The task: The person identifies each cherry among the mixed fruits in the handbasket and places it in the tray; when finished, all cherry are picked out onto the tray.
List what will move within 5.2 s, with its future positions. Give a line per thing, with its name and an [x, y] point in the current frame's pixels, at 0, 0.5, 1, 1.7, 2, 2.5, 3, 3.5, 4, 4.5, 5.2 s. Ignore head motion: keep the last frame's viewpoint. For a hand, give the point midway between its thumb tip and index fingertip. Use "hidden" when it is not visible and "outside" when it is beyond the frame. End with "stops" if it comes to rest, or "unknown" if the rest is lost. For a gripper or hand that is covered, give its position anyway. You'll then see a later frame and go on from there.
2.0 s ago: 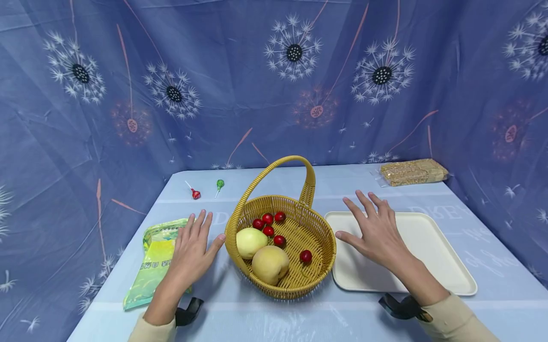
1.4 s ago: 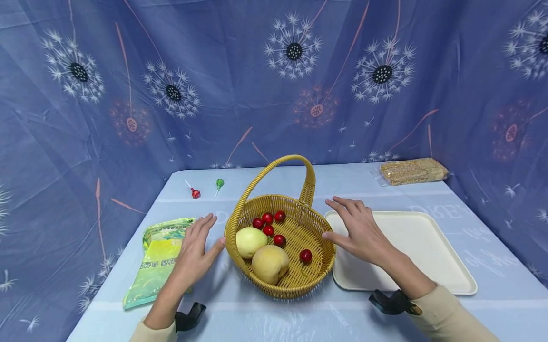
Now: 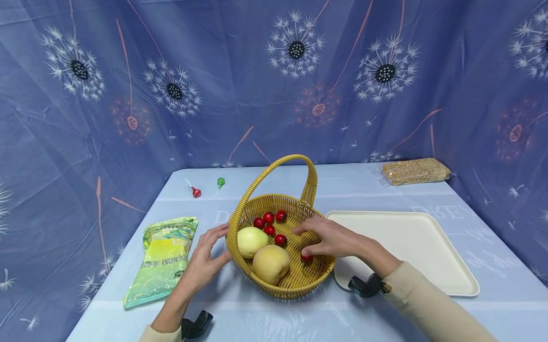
red cherry: [307, 257] [307, 257] [305, 255] [304, 252] [304, 251] [302, 246] [322, 227] [351, 220] [360, 222] [353, 221] [352, 224]
right hand: [298, 245] [299, 252] [302, 258] [301, 259] [301, 261] [299, 252] [317, 235] [349, 224] [358, 223] [353, 223] [351, 223]

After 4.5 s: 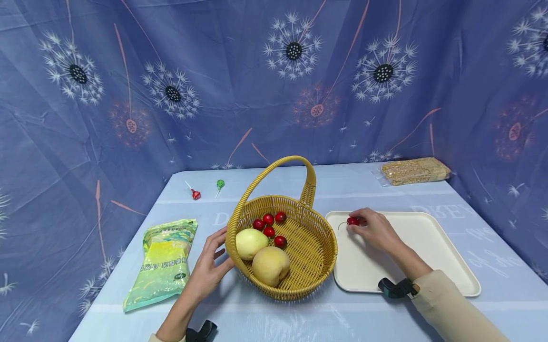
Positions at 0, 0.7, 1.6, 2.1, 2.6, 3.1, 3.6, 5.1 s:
right hand: [352, 223] [351, 224] [330, 216] [302, 216] [279, 212] [270, 211] [267, 220] [277, 244]

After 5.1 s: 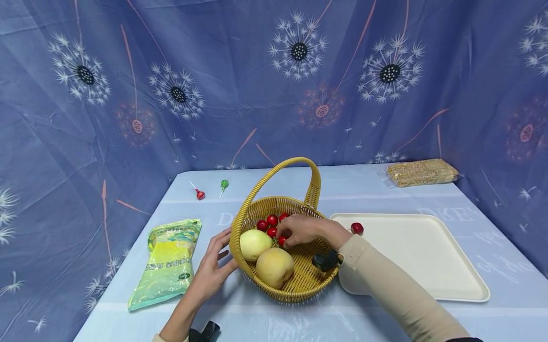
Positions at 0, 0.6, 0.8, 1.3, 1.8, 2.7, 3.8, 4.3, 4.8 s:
red cherry: [282, 240] [285, 225] [289, 222] [316, 215] [354, 218] [374, 229] stops
dark red cherry: [272, 233] [281, 235] [293, 248] stops
right hand: [281, 246] [282, 230] [287, 225] [313, 219] [353, 221] [372, 232] [361, 220] [330, 220] [300, 232]

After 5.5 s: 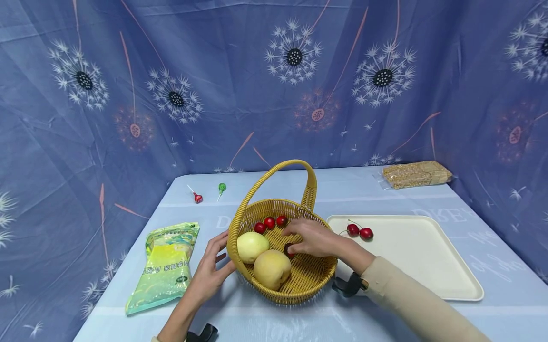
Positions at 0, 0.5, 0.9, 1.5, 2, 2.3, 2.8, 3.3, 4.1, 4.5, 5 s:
dark red cherry: [289, 250] [289, 249] [290, 248] [290, 240] [302, 219] [325, 212] [354, 226] [358, 235] [358, 238] stops
right hand: [285, 245] [285, 251] [286, 254] [285, 244] [298, 224] [322, 215] [352, 226] [358, 237] [357, 239] [353, 230] [330, 222]

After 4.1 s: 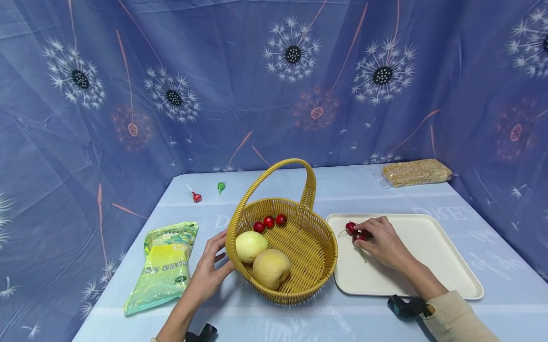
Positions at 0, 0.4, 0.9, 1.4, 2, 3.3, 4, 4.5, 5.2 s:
red cherry: [281, 219] [281, 219] [281, 219] [281, 219] [281, 219] [276, 227] [275, 229] [278, 221] [320, 225]
right hand: [357, 238] [353, 229] [329, 221] [297, 215] [272, 210] [275, 231] [273, 235] [275, 226] [318, 231]

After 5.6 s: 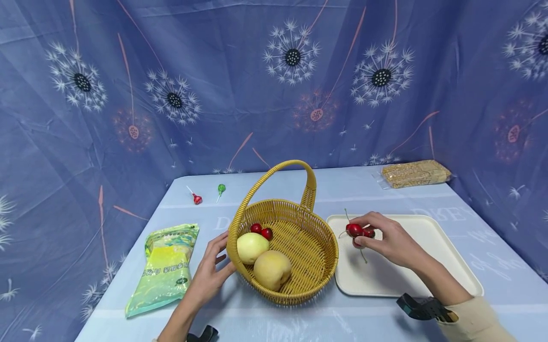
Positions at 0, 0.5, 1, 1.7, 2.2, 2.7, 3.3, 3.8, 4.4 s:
red cherry: [355, 230] [380, 235] [380, 242] [374, 243] stops
right hand: [355, 234] [381, 238] [380, 245] [376, 238] [340, 225] [299, 223] [269, 220] [264, 226] [266, 239]

